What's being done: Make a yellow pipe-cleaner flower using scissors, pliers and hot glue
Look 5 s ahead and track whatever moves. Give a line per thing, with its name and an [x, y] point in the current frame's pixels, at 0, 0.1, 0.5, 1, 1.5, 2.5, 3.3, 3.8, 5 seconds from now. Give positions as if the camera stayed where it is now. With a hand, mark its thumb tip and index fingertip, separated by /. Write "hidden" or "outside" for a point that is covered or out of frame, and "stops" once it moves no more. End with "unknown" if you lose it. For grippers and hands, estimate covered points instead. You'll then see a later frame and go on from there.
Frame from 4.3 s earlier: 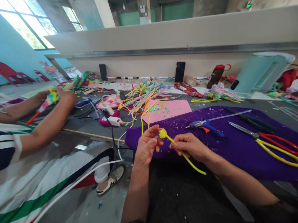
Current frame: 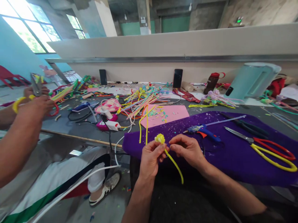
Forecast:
yellow pipe-cleaner flower: [168, 154] [168, 154] [168, 155] [169, 156] [168, 159] [165, 162] [162, 155] [165, 151] [169, 153]
left hand: [165, 145]/[164, 147] [166, 146]/[165, 148] [168, 147]/[166, 148] [169, 148]/[167, 149] [168, 148]/[167, 150] [169, 151]/[167, 155] [161, 143]/[161, 145] [164, 145]/[164, 144] [167, 142]/[166, 143]
right hand: [171, 147]/[170, 146] [170, 149]/[170, 145] [170, 144]/[171, 144] [171, 142]/[171, 145] [170, 145]/[171, 147] [170, 146]/[169, 149] [168, 151]/[167, 156] [164, 153]/[165, 157] [208, 133]/[209, 132]

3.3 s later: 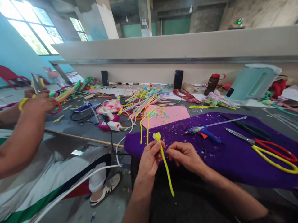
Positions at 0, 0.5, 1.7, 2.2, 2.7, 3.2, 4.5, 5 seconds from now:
yellow pipe-cleaner flower: [163, 155] [166, 151] [170, 153] [167, 152] [170, 147] [172, 147] stops
blue hot glue gun: [202, 131] [202, 131] [203, 126] [205, 122] [196, 126] [193, 140] stops
left hand: [162, 144]/[162, 145] [165, 145]/[165, 145] [168, 143]/[167, 143] [163, 140]/[163, 142] [164, 134]/[164, 136] [167, 136]/[165, 138] [169, 138]/[166, 140] [170, 138]/[166, 140]
right hand: [169, 152]/[168, 156] [165, 153]/[166, 157] [209, 134]/[210, 133] [209, 126]/[207, 128] [198, 142]/[194, 135] [195, 154]/[190, 146] [194, 156]/[193, 152] [195, 155]/[194, 153]

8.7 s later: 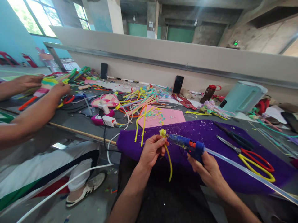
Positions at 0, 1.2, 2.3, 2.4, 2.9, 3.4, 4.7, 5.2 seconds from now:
yellow pipe-cleaner flower: [167, 149] [168, 152] [174, 155] [174, 156] [173, 159] stops
blue hot glue gun: [190, 145] [189, 134] stops
left hand: [166, 139]/[165, 141] [167, 140]/[166, 143] [175, 146]/[174, 147] [175, 146]/[174, 147] [175, 146]/[174, 149] stops
right hand: [190, 159]/[190, 157] [194, 140]/[193, 134] [179, 144]/[178, 143] [179, 144]/[178, 143] [179, 143]/[177, 143] [178, 143]/[177, 143] [175, 143]/[179, 144] [177, 142]/[178, 139]

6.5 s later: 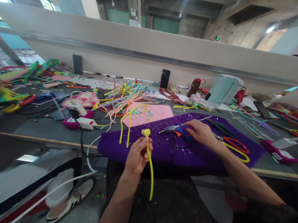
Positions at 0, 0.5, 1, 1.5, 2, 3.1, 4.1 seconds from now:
yellow pipe-cleaner flower: [150, 157] [151, 158] [151, 158] [151, 158] [153, 160] [154, 159] [159, 157]
blue hot glue gun: [176, 129] [176, 129] [181, 126] [178, 127] [178, 127] [182, 121] [164, 113]
left hand: [150, 140]/[150, 142] [151, 141]/[151, 143] [151, 142]/[151, 143] [151, 141]/[151, 142] [152, 141]/[153, 144] [154, 143]/[154, 144] [156, 140]/[156, 143]
right hand: [188, 129]/[185, 126] [182, 126]/[177, 123] [188, 123]/[183, 120] [186, 125]/[184, 122] [164, 112]/[164, 110] [186, 127]/[184, 119] [168, 125]/[166, 122]

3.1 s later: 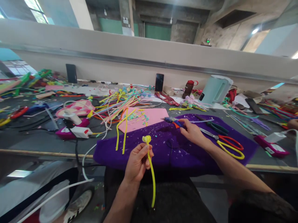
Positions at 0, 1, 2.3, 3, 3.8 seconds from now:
blue hot glue gun: [177, 123] [160, 116] stops
left hand: [150, 147]/[150, 148] [152, 144]/[152, 147] [160, 146]/[156, 148] [157, 144]/[157, 148] [151, 142]/[152, 145]
right hand: [182, 128]/[179, 120] [164, 128]/[161, 126] [160, 145]/[158, 147] [163, 144]/[160, 146] [167, 117]/[169, 116]

